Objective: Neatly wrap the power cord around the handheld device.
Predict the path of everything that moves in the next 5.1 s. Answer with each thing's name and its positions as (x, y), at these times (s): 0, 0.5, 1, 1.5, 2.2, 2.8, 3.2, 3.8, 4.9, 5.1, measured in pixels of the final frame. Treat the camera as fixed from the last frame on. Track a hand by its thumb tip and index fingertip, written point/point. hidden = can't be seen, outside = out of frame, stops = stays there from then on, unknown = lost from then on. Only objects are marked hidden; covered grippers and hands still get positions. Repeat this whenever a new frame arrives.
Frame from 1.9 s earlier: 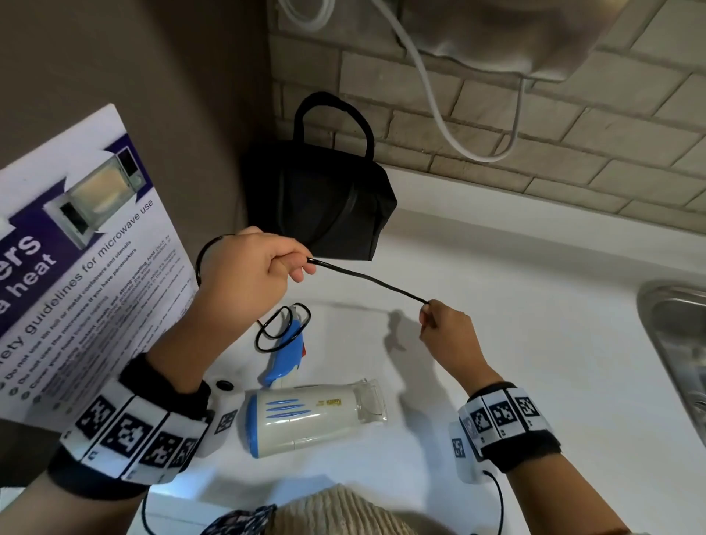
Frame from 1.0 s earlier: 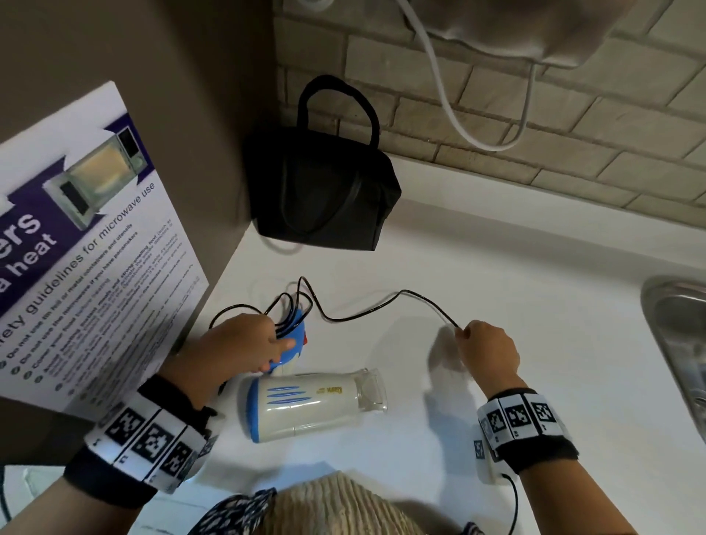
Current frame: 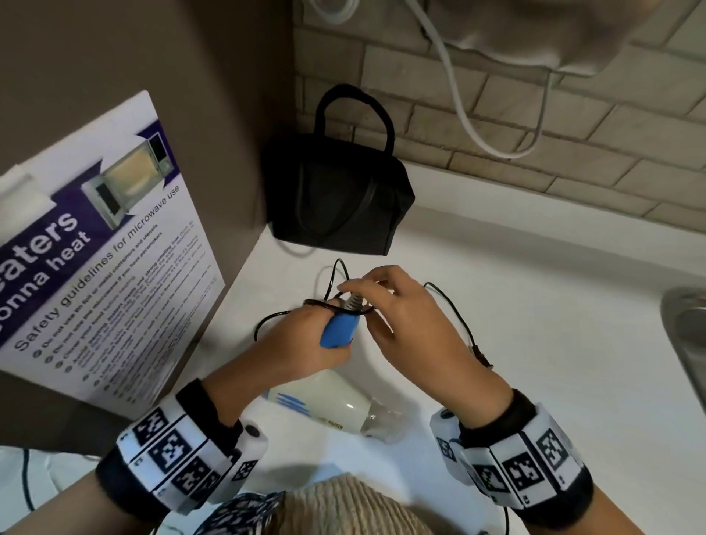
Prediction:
white and blue hair dryer: (323, 392) (324, 399) (327, 405) (324, 410) (318, 388) (324, 370) (334, 379) (326, 377) (314, 357) (317, 356)
black power cord: (334, 300) (342, 283) (326, 295) (372, 281) (402, 269) (406, 275) (390, 300) (385, 282) (375, 319) (382, 286)
left hand: (355, 346)/(346, 330) (371, 336)/(392, 339) (380, 340)/(400, 354) (386, 338)/(381, 347) (339, 243)/(370, 271) (336, 222)/(375, 227) (362, 230)/(396, 250) (334, 219)/(307, 258) (340, 234)/(360, 210) (351, 228)/(374, 221)
right hand: (373, 315)/(341, 284) (365, 340)/(326, 285) (340, 314)/(317, 257) (411, 251)/(392, 271) (393, 308)/(402, 325) (465, 285)/(423, 294) (425, 324)/(408, 302) (419, 256)/(406, 280) (413, 375)/(402, 373) (417, 287)/(407, 289)

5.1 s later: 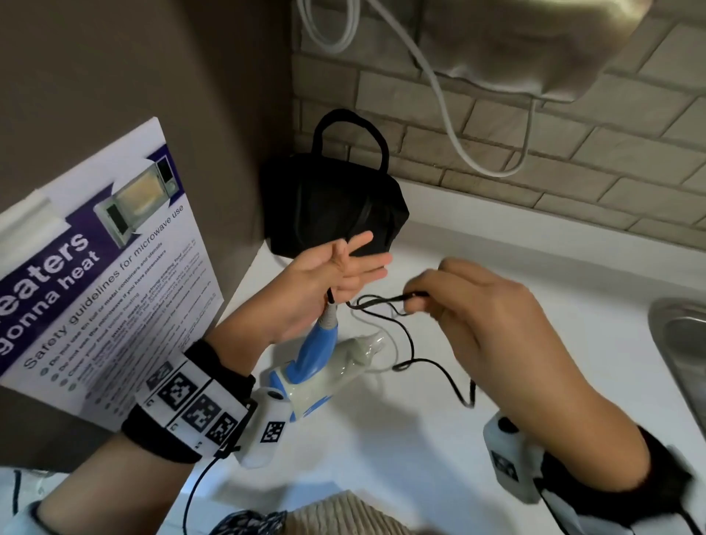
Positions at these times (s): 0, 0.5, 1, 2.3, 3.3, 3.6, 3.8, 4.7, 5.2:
white and blue hair dryer: (320, 370) (319, 378) (323, 377) (324, 371) (319, 385) (319, 384) (316, 383) (292, 390) (298, 400)
black power cord: (381, 301) (365, 276) (346, 290) (339, 292) (338, 281) (343, 276) (334, 281) (336, 299) (341, 292)
left hand: (350, 245)/(371, 238) (369, 277)/(405, 286) (362, 268)/(384, 253) (355, 264)/(358, 230) (359, 287)/(385, 266) (366, 286)/(394, 259) (356, 280)/(377, 249) (345, 266)/(384, 287) (363, 301)/(395, 288)
right hand: (415, 302)/(405, 304) (377, 219)/(382, 227) (380, 287)/(380, 301) (373, 302)/(374, 307) (382, 298)/(374, 306) (350, 315)/(347, 320) (346, 328)/(349, 335) (366, 249)/(354, 256) (397, 278)/(390, 269)

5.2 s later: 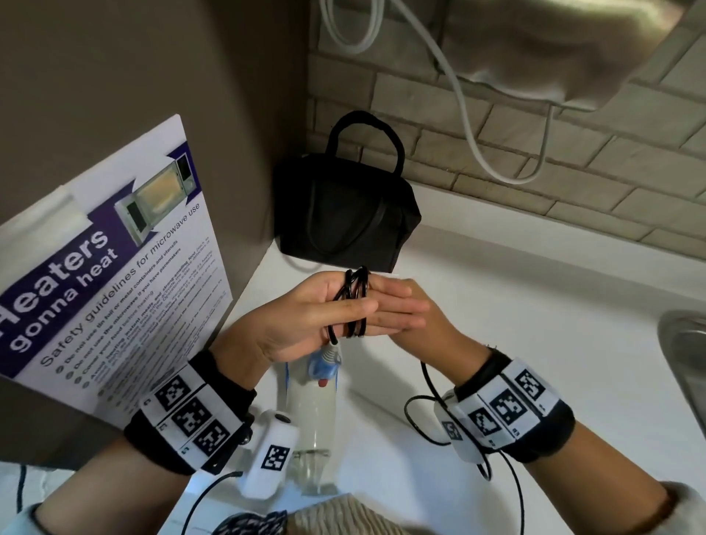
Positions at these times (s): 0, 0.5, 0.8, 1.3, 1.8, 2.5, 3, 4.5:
white and blue hair dryer: (313, 406) (318, 401) (321, 393) (308, 374) (316, 379) (324, 382) (325, 392) (314, 366)
black power cord: (354, 296) (348, 290) (349, 284) (325, 283) (333, 282) (347, 290) (348, 295) (301, 261)
left hand: (381, 306)/(413, 294) (375, 298)/(399, 267) (374, 281)/(387, 255) (343, 264)/(364, 247) (347, 268)/(383, 255) (365, 285)/(400, 274) (374, 307)/(407, 298) (323, 260)/(343, 228)
right hand: (410, 283)/(403, 273) (348, 344)/(353, 362) (368, 343)/(372, 360) (397, 313)/(406, 333) (403, 262)/(398, 276) (415, 263)/(402, 274) (382, 269)/(374, 274) (412, 346)/(392, 344)

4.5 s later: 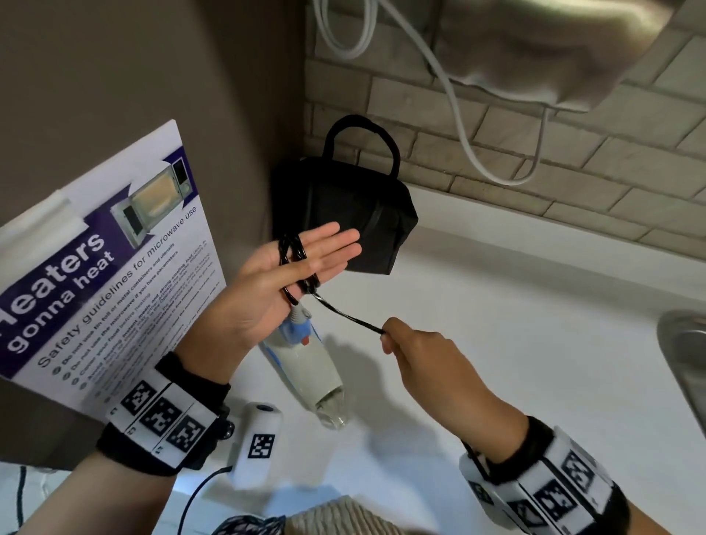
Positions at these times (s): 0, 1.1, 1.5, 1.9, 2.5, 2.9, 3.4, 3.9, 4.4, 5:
white and blue hair dryer: (309, 366) (324, 395) (327, 392) (321, 378) (321, 368) (326, 374) (329, 391) (328, 390) (328, 396) (323, 399)
black power cord: (297, 263) (339, 297) (337, 287) (329, 274) (319, 275) (343, 282) (347, 297) (366, 292) (371, 298) (359, 308)
left hand: (318, 262)/(338, 230) (368, 296)/(380, 316) (358, 283)/(385, 271) (347, 264)/(364, 247) (327, 246)/(342, 230) (340, 239)/(369, 246) (369, 263)/(386, 298) (367, 260)/(354, 299) (360, 249)/(340, 298) (356, 266)/(353, 297)
right hand: (407, 347)/(387, 345) (371, 243)/(372, 258) (367, 318)/(362, 321) (355, 340)/(359, 343) (379, 357)/(359, 352) (376, 295)/(367, 306) (369, 259)/(380, 269) (365, 259)/(358, 287) (366, 264)/(356, 294) (363, 269)/(359, 297)

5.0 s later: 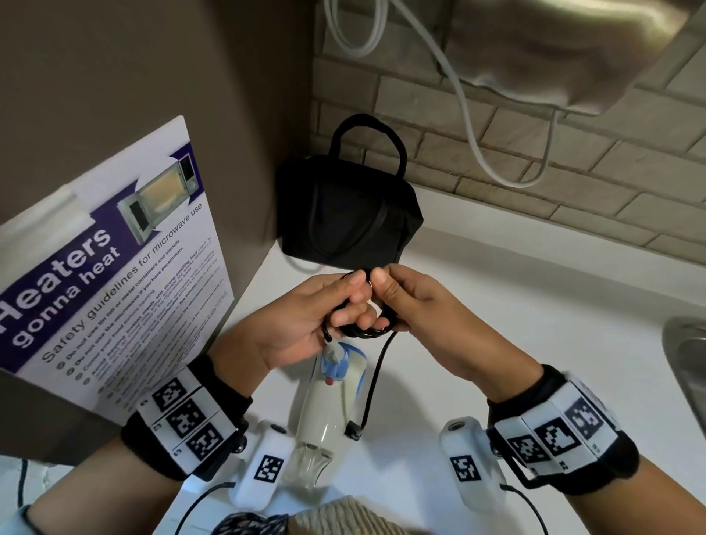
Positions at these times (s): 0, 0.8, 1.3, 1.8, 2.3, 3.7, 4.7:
white and blue hair dryer: (327, 400) (328, 389) (330, 390) (331, 391) (332, 391) (332, 390) (327, 382)
black power cord: (364, 309) (381, 292) (384, 298) (372, 300) (371, 297) (380, 291) (354, 278)
left hand: (362, 267)/(359, 298) (376, 279)/(371, 311) (362, 277)/(360, 313) (348, 274)/(350, 308) (346, 274)/(344, 306) (357, 274)/(361, 305) (328, 254)/(335, 285)
right hand: (369, 270)/(364, 298) (403, 260)/(399, 287) (396, 271)/(395, 294) (439, 302)/(435, 328) (460, 291)/(447, 301) (374, 301)/(360, 293) (429, 312)/(404, 306)

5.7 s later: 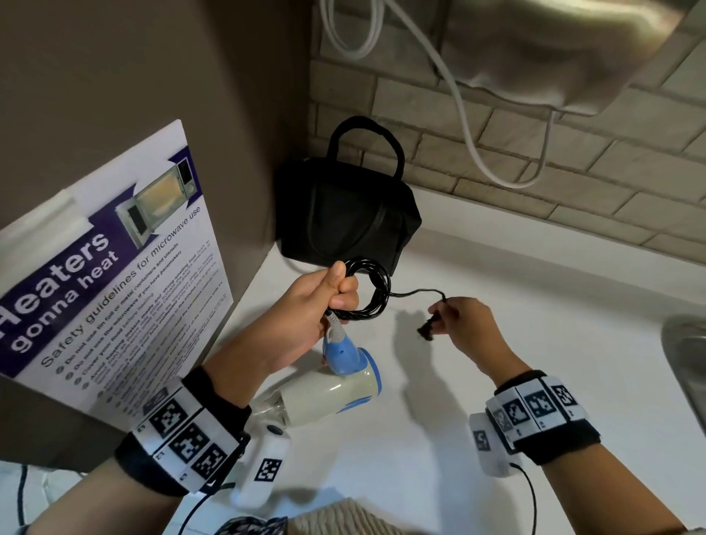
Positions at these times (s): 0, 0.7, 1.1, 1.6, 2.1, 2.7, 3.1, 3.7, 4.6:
left hand: (341, 263)/(339, 296) (353, 267)/(369, 294) (353, 271)/(366, 306) (347, 267)/(358, 294) (353, 266)/(368, 290) (337, 259)/(372, 273) (343, 253)/(375, 278) (358, 267)/(389, 286) (350, 262)/(371, 288)
right hand: (445, 311)/(432, 315) (402, 300)/(397, 284) (378, 317)/(365, 288) (399, 290)/(382, 279) (387, 323)/(365, 299) (413, 363)/(391, 366) (421, 374)/(403, 380) (425, 324)/(406, 324) (383, 330)/(388, 314)

